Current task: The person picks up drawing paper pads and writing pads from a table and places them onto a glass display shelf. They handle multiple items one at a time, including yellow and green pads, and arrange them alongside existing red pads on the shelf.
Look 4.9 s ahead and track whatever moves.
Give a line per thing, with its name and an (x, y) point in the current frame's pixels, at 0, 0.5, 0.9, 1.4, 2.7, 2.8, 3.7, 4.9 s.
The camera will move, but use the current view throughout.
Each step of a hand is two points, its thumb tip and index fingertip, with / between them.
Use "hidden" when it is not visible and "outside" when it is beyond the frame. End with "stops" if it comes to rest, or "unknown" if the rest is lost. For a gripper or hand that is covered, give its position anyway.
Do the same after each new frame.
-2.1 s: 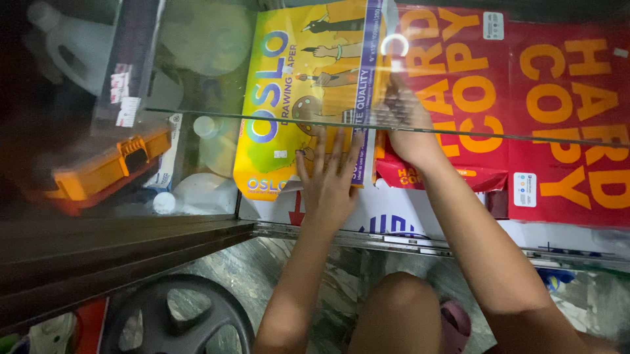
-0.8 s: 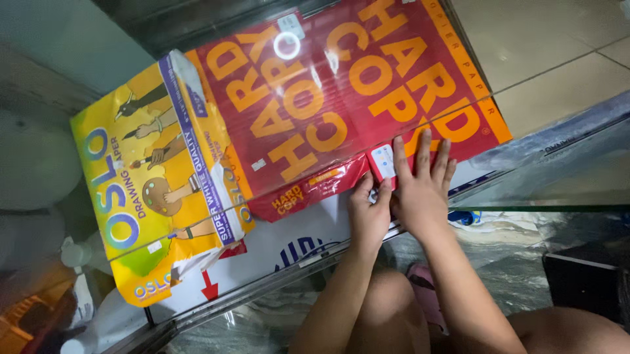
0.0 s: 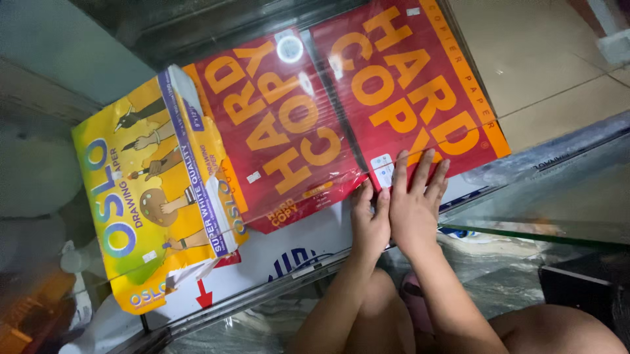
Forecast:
yellow Oslo drawing paper pack: (156, 189) (156, 189) (156, 189) (156, 189) (155, 193) (157, 192) (140, 194) (150, 195)
left hand: (387, 192)/(381, 176) (284, 243)/(253, 238) (281, 223)/(265, 220) (286, 228)/(262, 211) (256, 237)/(229, 213) (257, 239)/(233, 214) (223, 228)/(183, 220) (249, 231)/(226, 213)
right hand: (390, 190)/(407, 152) (326, 216)/(317, 169) (311, 197)/(293, 159) (320, 196)/(300, 165) (219, 178)/(204, 157) (219, 173)/(204, 148) (193, 176)/(192, 137) (225, 156)/(213, 139)

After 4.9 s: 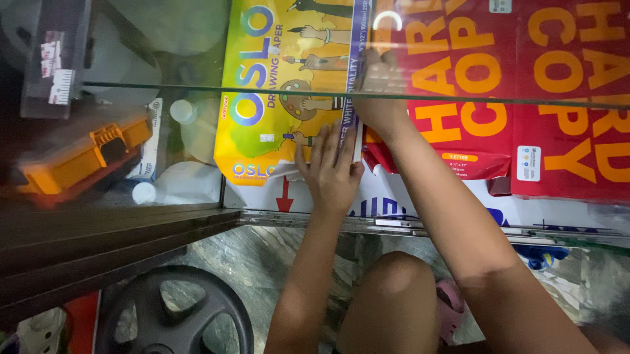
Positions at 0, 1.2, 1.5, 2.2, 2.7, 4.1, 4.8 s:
left hand: (355, 160)/(350, 129) (361, 166)/(363, 140) (356, 173)/(353, 141) (350, 170)/(354, 139) (383, 174)/(378, 150) unknown
right hand: (367, 76)/(367, 52) (373, 161)/(370, 102) (366, 166)/(378, 110) (368, 159)/(377, 116) (385, 165)/(386, 142) unknown

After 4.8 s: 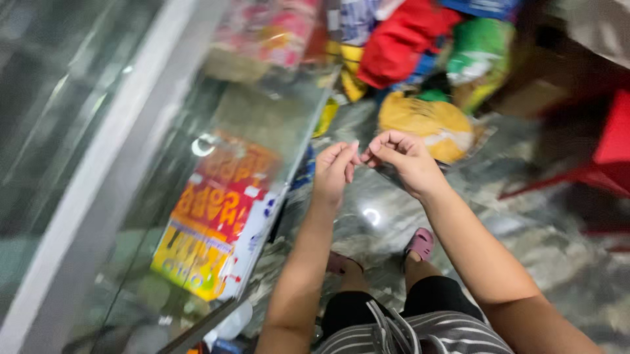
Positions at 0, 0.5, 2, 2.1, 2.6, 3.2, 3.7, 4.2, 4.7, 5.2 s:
left hand: (354, 145)/(355, 161) (629, 130)/(617, 147) outside outside outside outside outside outside outside outside
right hand: (376, 145)/(372, 149) outside outside outside outside outside outside outside outside outside

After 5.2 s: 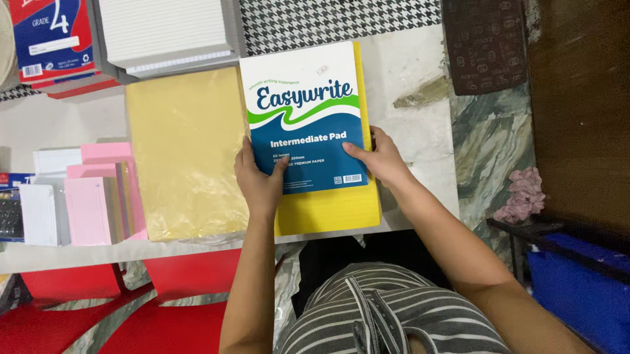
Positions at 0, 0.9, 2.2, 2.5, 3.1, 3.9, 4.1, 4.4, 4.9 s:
Easywrite intermediate pad: (305, 118) (310, 118) (329, 109) stops
plastic-wrapped pale yellow paper pack: (189, 155) (189, 155) (189, 155) (200, 153) (208, 152) (213, 161) (212, 161) (212, 161) (164, 161)
left hand: (286, 159)/(246, 138) (288, 158)/(252, 138) (161, 217)/(148, 207) (156, 220)/(140, 215) (177, 214)/(154, 213) (176, 214)/(173, 219) (163, 206)/(178, 205) (168, 205)/(178, 191) (134, 225)/(132, 206)
right hand: (346, 144)/(357, 131) (349, 144)/(364, 123) (196, 128)/(196, 95) (182, 114)/(186, 79) (187, 114)/(193, 70) (187, 125)/(189, 81) (186, 125)/(190, 82) (188, 124)/(189, 79) (191, 128)/(222, 85)

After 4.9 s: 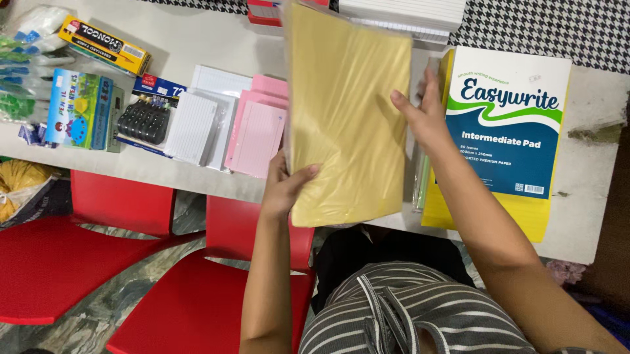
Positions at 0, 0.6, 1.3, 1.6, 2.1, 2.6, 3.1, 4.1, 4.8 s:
plastic-wrapped pale yellow paper pack: (349, 116) (310, 152) (268, 291) outside outside outside outside outside outside
left hand: (317, 168)/(313, 149) (284, 223)/(274, 191) outside/(260, 316) outside outside outside outside outside outside
right hand: (392, 93)/(428, 63) (367, 145)/(359, 107) (308, 265)/(275, 223) outside/(187, 328) outside outside outside outside outside

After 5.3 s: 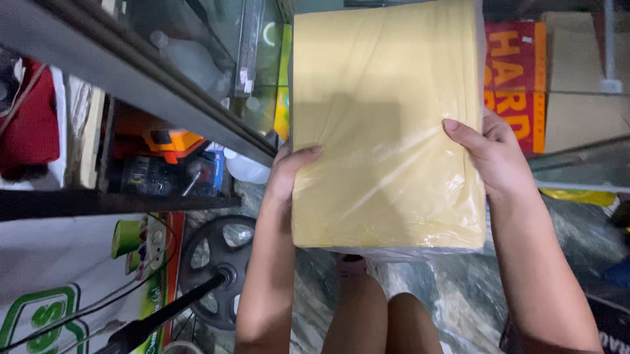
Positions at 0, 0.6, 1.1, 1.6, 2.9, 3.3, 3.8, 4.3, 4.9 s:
plastic-wrapped pale yellow paper pack: (388, 128) (371, 71) (357, 26) (352, 1) outside outside outside outside outside
left hand: (317, 150)/(327, 125) (293, 75)/(310, 76) (282, 70)/(283, 44) (280, 49)/(275, 24) (279, 47)/(271, 36) (273, 37)/(261, 23) (274, 36)/(267, 30) (281, 62)/(244, 38) (285, 82)/(250, 74)
right hand: (449, 124)/(443, 108) (432, 51)/(429, 42) (411, 8)/(407, 3) outside (381, 97)/(405, 18) (373, 86)/(397, 8) (371, 88)/(392, 9) (377, 81)/(402, 24) (404, 76)/(402, 75)

